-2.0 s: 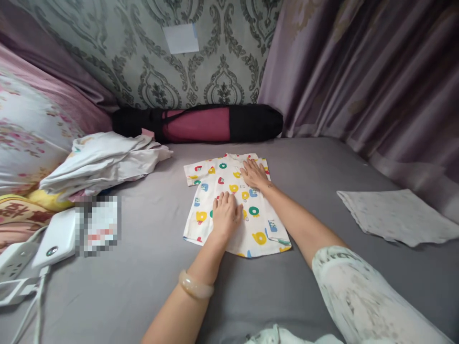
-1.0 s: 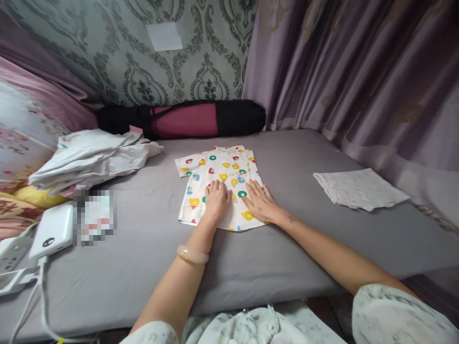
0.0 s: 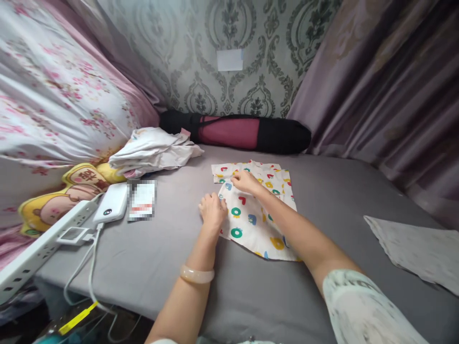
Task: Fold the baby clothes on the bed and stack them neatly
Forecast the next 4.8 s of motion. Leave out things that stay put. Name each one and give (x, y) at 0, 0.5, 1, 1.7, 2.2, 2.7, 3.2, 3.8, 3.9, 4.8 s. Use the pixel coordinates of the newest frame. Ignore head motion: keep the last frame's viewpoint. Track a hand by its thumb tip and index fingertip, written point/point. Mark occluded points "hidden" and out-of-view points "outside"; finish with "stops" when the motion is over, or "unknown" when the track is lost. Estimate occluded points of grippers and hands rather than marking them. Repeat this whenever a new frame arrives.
white baby shirt with colorful letters: (257, 207) (257, 204) (257, 209) (268, 209) (269, 210) (267, 207) stops
left hand: (222, 200)/(219, 201) (219, 200)/(217, 202) (225, 201)/(224, 203) (242, 197)/(241, 207) (246, 214)/(246, 208) (239, 210)/(239, 207) (232, 207)/(232, 212) (240, 210)/(244, 202) (244, 211)/(247, 202) (258, 218)/(251, 202)

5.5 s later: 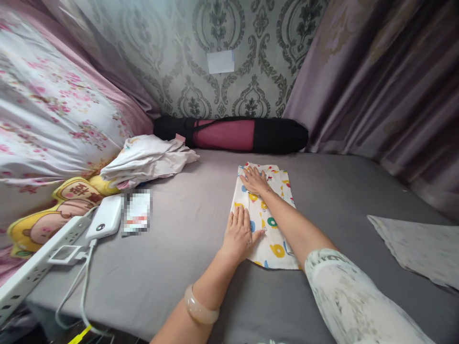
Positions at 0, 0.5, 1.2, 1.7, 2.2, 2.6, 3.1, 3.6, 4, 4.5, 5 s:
left hand: (263, 230)/(247, 210) (267, 234)/(251, 213) (266, 232)/(248, 212) (259, 223)/(248, 210) (236, 203)/(237, 193) (213, 195)/(220, 189) (215, 196)/(222, 191) (229, 200)/(235, 196) (236, 202)/(241, 200) (244, 215)/(247, 212) (259, 239)/(258, 231)
right hand: (241, 176)/(243, 169) (250, 176)/(252, 171) (243, 174)/(246, 168) (238, 176)/(241, 168) (233, 185)/(237, 176) (228, 200)/(234, 188) (224, 223)/(227, 207) (252, 188)/(254, 180) (255, 179)/(257, 175) (270, 195)/(270, 183) (284, 241)/(279, 227)

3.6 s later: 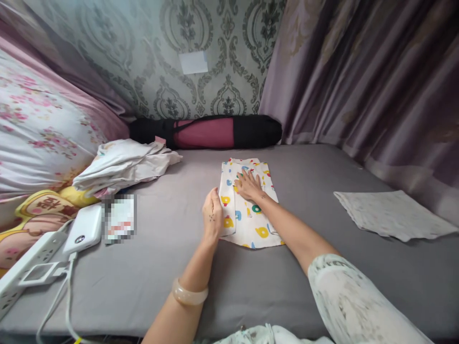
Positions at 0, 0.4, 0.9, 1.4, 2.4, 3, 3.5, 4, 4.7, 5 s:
white baby shirt with colorful letters: (248, 202) (248, 202) (248, 202) (248, 202) (252, 200) (251, 196) (249, 189) stops
left hand: (213, 192)/(220, 188) (220, 193)/(226, 192) (230, 205)/(233, 202) (245, 224)/(244, 218) (235, 236)/(244, 224) (223, 220)/(226, 221) (221, 206)/(217, 216) (220, 209)/(216, 217) stops
right hand: (236, 180)/(238, 173) (238, 172)/(240, 168) (252, 185)/(252, 174) (267, 222)/(262, 212) (287, 231)/(272, 225) (283, 221)/(276, 224) (280, 210)/(284, 219) stops

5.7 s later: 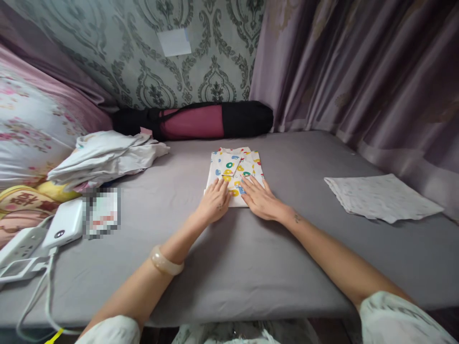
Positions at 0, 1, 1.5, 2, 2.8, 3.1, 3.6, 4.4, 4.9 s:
left hand: (230, 192)/(227, 183) (235, 202)/(232, 188) (235, 203)/(232, 189) (231, 201)/(225, 188) (219, 190)/(214, 181) (212, 184)/(209, 177) (199, 179)/(199, 174) (223, 191)/(222, 181) (231, 201)/(230, 189)
right hand: (243, 194)/(239, 182) (236, 206)/(229, 192) (240, 204)/(233, 192) unknown

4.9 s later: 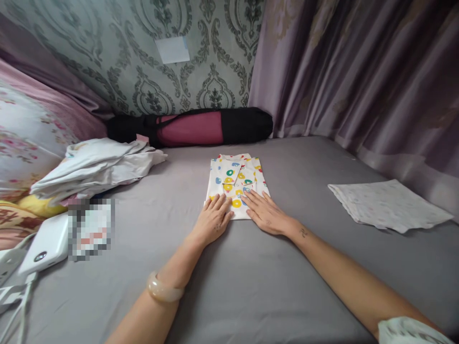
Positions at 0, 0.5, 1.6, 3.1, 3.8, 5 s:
white baby shirt with colorful letters: (237, 186) (237, 186) (237, 182) (243, 196) (240, 192) (239, 191)
left hand: (232, 212)/(231, 199) (242, 223)/(237, 198) (215, 209)/(227, 201) (210, 193)/(211, 193) (212, 183)/(212, 185) (210, 180)/(208, 183)
right hand: (247, 211)/(240, 197) (242, 213)/(235, 199) (261, 206)/(250, 196) (273, 185)/(271, 189) (263, 179)/(265, 182) (262, 178)/(266, 181)

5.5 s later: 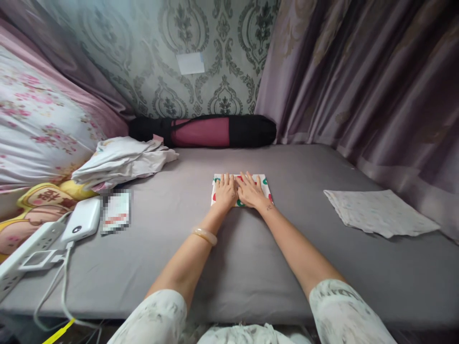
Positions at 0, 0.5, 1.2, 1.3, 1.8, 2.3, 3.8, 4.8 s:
left hand: (236, 185)/(233, 176) (237, 187)/(234, 177) (237, 184)/(227, 176) (237, 183)/(224, 176) (233, 183)/(224, 176) (235, 180)/(227, 174) (233, 182)/(223, 175) (228, 188)/(226, 181)
right hand: (240, 187)/(237, 177) (240, 189)/(237, 179) (248, 184)/(253, 176) (250, 184)/(256, 176) (251, 183)/(259, 176) (252, 179)/(256, 173) (248, 183)/(254, 175) (235, 188)/(237, 180)

